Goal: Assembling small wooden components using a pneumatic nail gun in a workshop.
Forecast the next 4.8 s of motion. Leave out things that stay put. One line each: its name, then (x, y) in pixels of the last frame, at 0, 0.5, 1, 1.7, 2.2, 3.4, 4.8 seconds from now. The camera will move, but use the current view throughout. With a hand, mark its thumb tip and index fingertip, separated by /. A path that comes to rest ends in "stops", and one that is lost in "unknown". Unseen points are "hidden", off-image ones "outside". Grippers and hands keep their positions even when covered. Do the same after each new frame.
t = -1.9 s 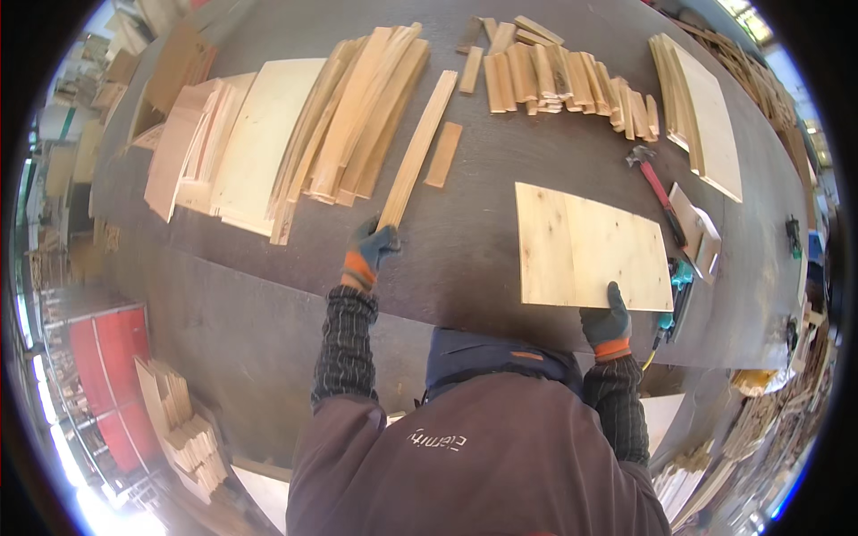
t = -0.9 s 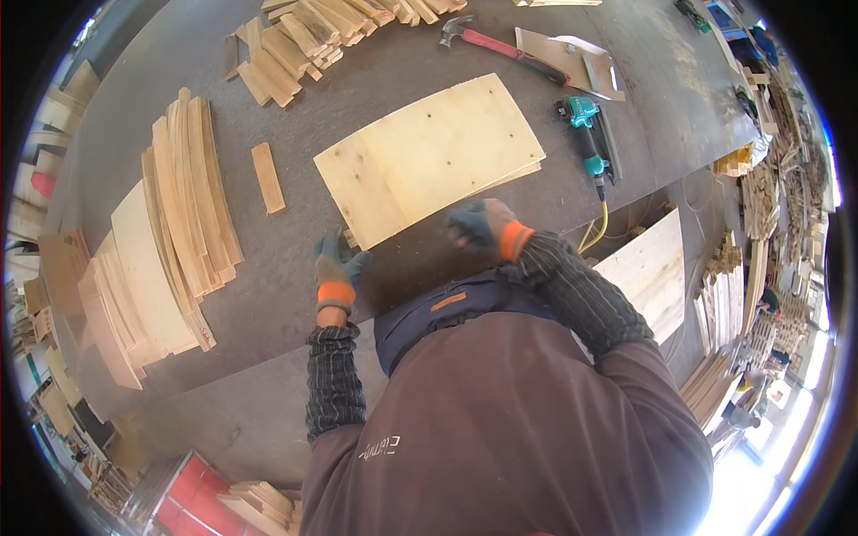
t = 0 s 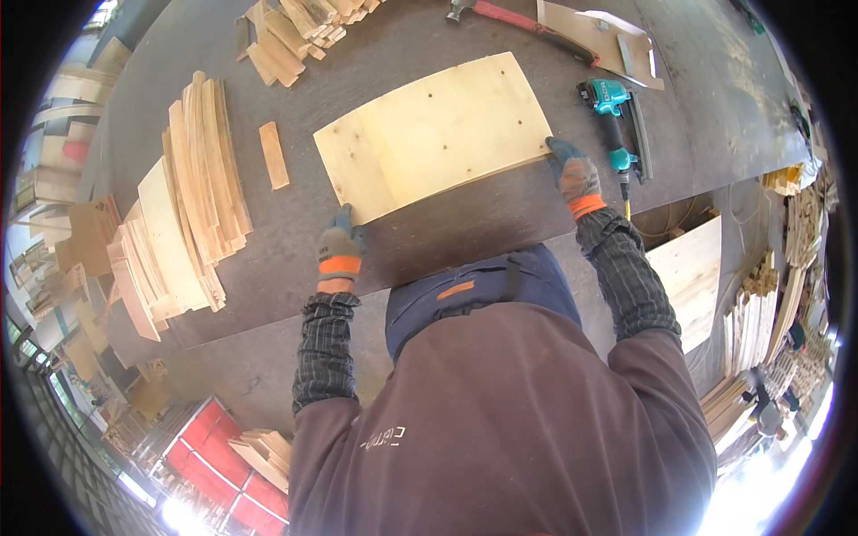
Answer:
teal pneumatic nail gun: (614, 122) (614, 122) (614, 122) (614, 122) (614, 122) (617, 116) (595, 182)
left hand: (358, 225)/(348, 203) (358, 224)/(349, 204) (360, 222)/(350, 208) (359, 224)/(352, 213) (377, 216)/(363, 202) (512, 171)/(508, 161) (513, 171)/(509, 162)
right hand: (561, 157)/(552, 141) (560, 157)/(554, 143) (557, 158)/(555, 147) (557, 157)/(553, 149) (556, 159)/(553, 155) (601, 135)/(627, 114) (599, 206)/(587, 190)

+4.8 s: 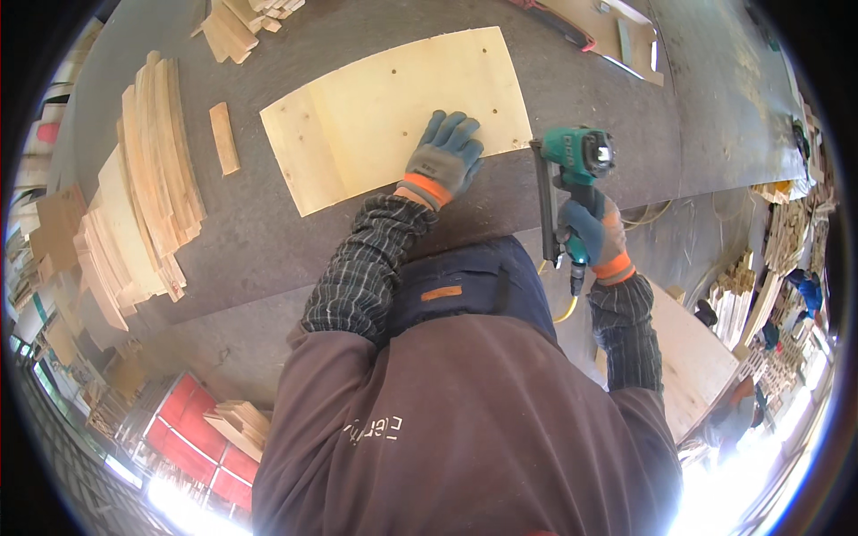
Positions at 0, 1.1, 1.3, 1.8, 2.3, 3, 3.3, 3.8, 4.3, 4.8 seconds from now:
rectangular plywood panel with knots: (397, 118) (396, 115) (393, 112) (395, 111) (394, 112) (396, 115) (398, 116) (396, 115) (396, 113) (394, 136)
teal pneumatic nail gun: (571, 188) (381, 214) (347, 213) (345, 212) (410, 200) (495, 185) (522, 182) (551, 180) (564, 179) (616, 151)
left hand: (480, 159)/(477, 148) (323, 209)/(313, 196) (322, 209)/(312, 198) (323, 208)/(313, 198) (323, 209)/(312, 199) (317, 210)/(309, 200) (316, 208)/(309, 201) (314, 209)/(306, 202) (314, 207)/(306, 201) (317, 229)/(309, 221)
right hand: (574, 209)/(562, 187) (400, 240)/(396, 223) (365, 241)/(362, 221) (362, 239)/(357, 219) (426, 228)/(422, 210) (509, 210)/(502, 202) (533, 208)/(517, 188) (560, 206)/(547, 187) (573, 204)/(562, 185) (616, 175)/(623, 170)

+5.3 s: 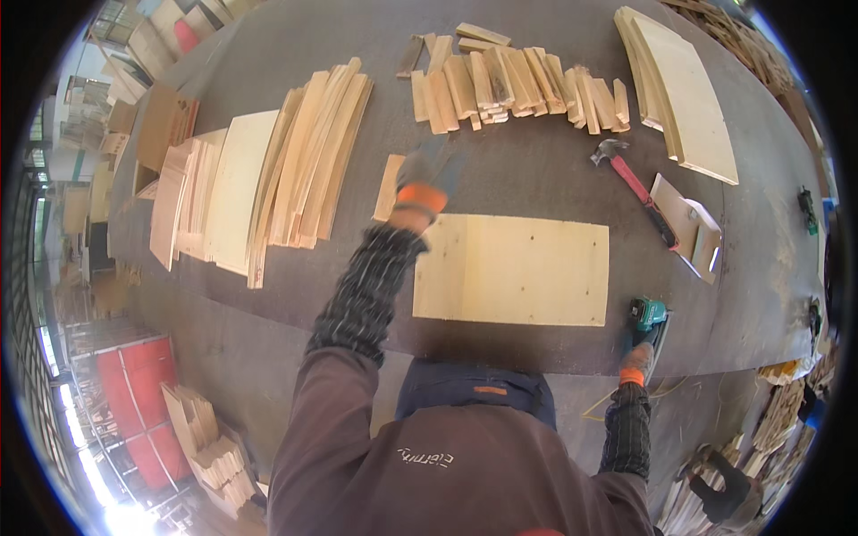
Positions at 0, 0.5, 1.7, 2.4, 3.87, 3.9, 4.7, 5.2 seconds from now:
rectangular plywood panel with knots: (512, 269) (512, 269) (537, 273) (534, 300) (538, 305) stops
teal pneumatic nail gun: (648, 327) (640, 324) (588, 321) (576, 342) (539, 364) (538, 364) (539, 365) (562, 343)
short wooden slat: hidden hidden (446, 261) (459, 306) (465, 317) stops
left hand: (458, 158)/(441, 144) (480, 94)/(467, 97) (447, 284)/(466, 275) (455, 319)/(483, 321) (465, 342)/(486, 334) stops
right hand: (638, 343)/(636, 347) (634, 347)/(633, 349) (575, 341)/(591, 315) (566, 370)/(566, 370) (554, 397)/(543, 374) (551, 397)/(543, 376) (558, 396)/(541, 370) (576, 379)/(563, 356)

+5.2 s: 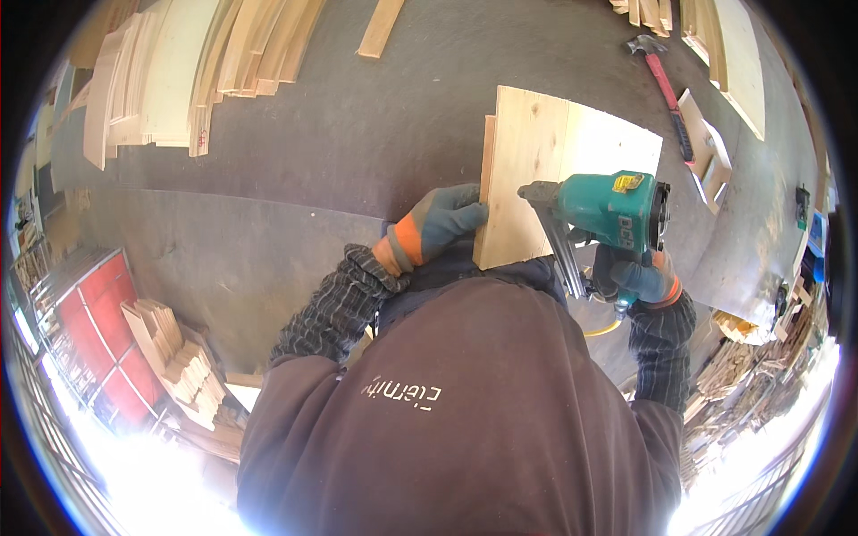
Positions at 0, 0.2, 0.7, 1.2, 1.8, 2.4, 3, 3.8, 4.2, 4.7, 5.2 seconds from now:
rectangular plywood panel with knots: (571, 177) (568, 176) (568, 162) (569, 155) (559, 133) (554, 135) (554, 134) (558, 136) (557, 153) stops
teal pneumatic nail gun: (603, 225) (609, 209) (591, 158) (561, 140) (563, 129) (516, 116) (509, 142) (607, 218) (659, 231) (652, 224) (670, 237)
short wooden slat: (487, 173) (485, 170) (483, 129) (480, 125) (470, 98) hidden hidden hidden hidden hidden hidden
short wooden slat: (381, 24) (381, 24) (381, 24) (381, 24) (381, 24) (381, 24) (381, 24) (381, 24) (381, 24) (371, 17) (558, 71)
left hand: (491, 209)/(506, 201) (498, 193)/(509, 176) (506, 180)/(477, 130) (501, 174)/(470, 123) (482, 131)/(466, 102) (476, 167)/(456, 134) (476, 166)/(456, 135) (472, 168)/(453, 135) (467, 186)/(451, 155) (384, 34)/(355, 23) (549, 79)/(568, 83)
right hand: (620, 272)/(599, 241) (622, 258)/(596, 224) (603, 196)/(575, 166) (575, 170)/(555, 164) (571, 144)/(561, 157) (518, 122)/(517, 137) (510, 155)/(503, 161) (601, 224)/(595, 217) (653, 244)/(653, 243) (651, 244)/(650, 245) (645, 225)/(662, 206)

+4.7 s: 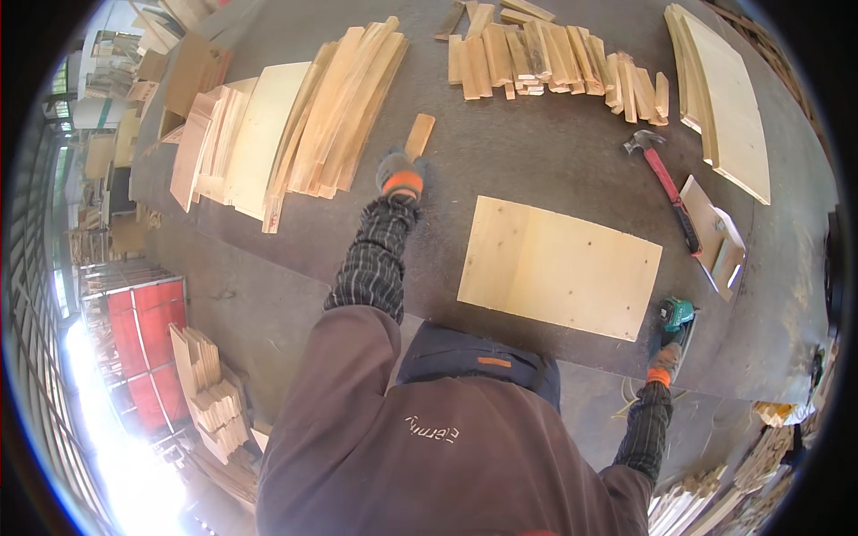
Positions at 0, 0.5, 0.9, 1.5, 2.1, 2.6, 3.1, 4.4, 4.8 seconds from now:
rectangular plywood panel with knots: (560, 267) (560, 267) (560, 267) (569, 264) (550, 303) (554, 302) (565, 308) (563, 320) (563, 317)
short wooden slat: (417, 139) (545, 194) (627, 301) (669, 336) (658, 335) (650, 345) (653, 327) (626, 356) (630, 347)
left hand: (427, 156)/(406, 143) (534, 202)/(557, 203) (617, 305)/(616, 295) (625, 250)/(616, 231) (610, 270)/(591, 268) (609, 271)/(599, 269) (641, 293)/(630, 286) (662, 329)/(640, 304) (659, 326)/(639, 303)
right hand: (672, 349)/(672, 350) (643, 329)/(662, 308) (607, 330)/(620, 310) (661, 367)/(649, 342) (654, 369)/(658, 355) (665, 350)/(663, 335) (677, 329)/(667, 306) (622, 335)/(628, 317) (601, 392)/(605, 371)

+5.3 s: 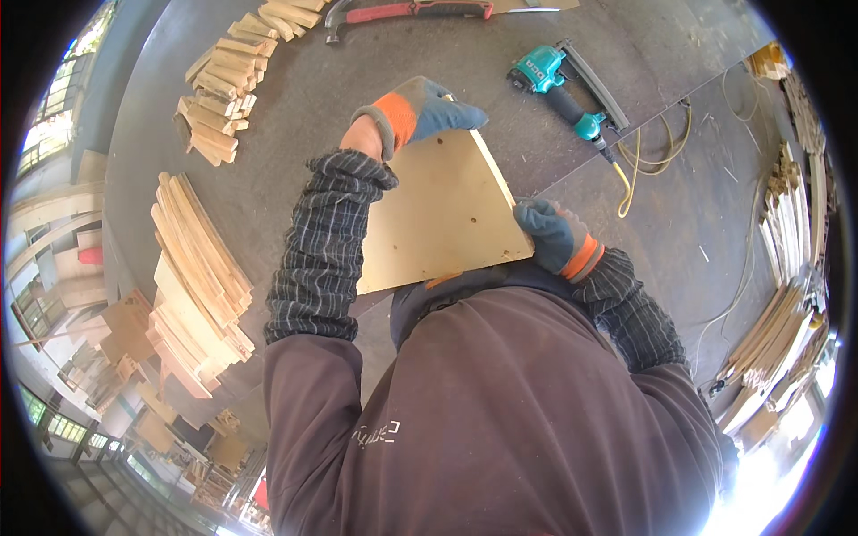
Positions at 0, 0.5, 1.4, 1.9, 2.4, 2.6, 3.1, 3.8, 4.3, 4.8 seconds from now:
rectangular plywood panel with knots: (417, 212) (418, 214) (424, 217) (428, 218) (425, 219) (428, 219) (422, 219) (365, 200) (353, 190) (354, 193)
teal pneumatic nail gun: (563, 91) (563, 91) (579, 110) (565, 245) (557, 240) (561, 202) (514, 160) (523, 124) (457, 104) (457, 116)
short wooden slat: (493, 167) (497, 171) (521, 171) hidden hidden hidden hidden hidden hidden hidden
left hand: (481, 120)/(455, 128) (484, 121)/(463, 132) (471, 125)/(475, 119) (497, 129)/(510, 118) (505, 129)/(506, 125) (510, 125)/(499, 125) (486, 130)/(484, 124) (428, 83)/(409, 89) (389, 151)/(368, 134) (391, 150)/(371, 135)
right hand: (524, 212)/(494, 214) (526, 217)/(498, 219) (582, 129)/(587, 115) (597, 293)/(596, 272) (590, 287)/(579, 255) (594, 251)/(580, 224) (550, 195)/(539, 180) (542, 150)/(531, 134) (464, 119)/(460, 110) (464, 132)/(467, 127)

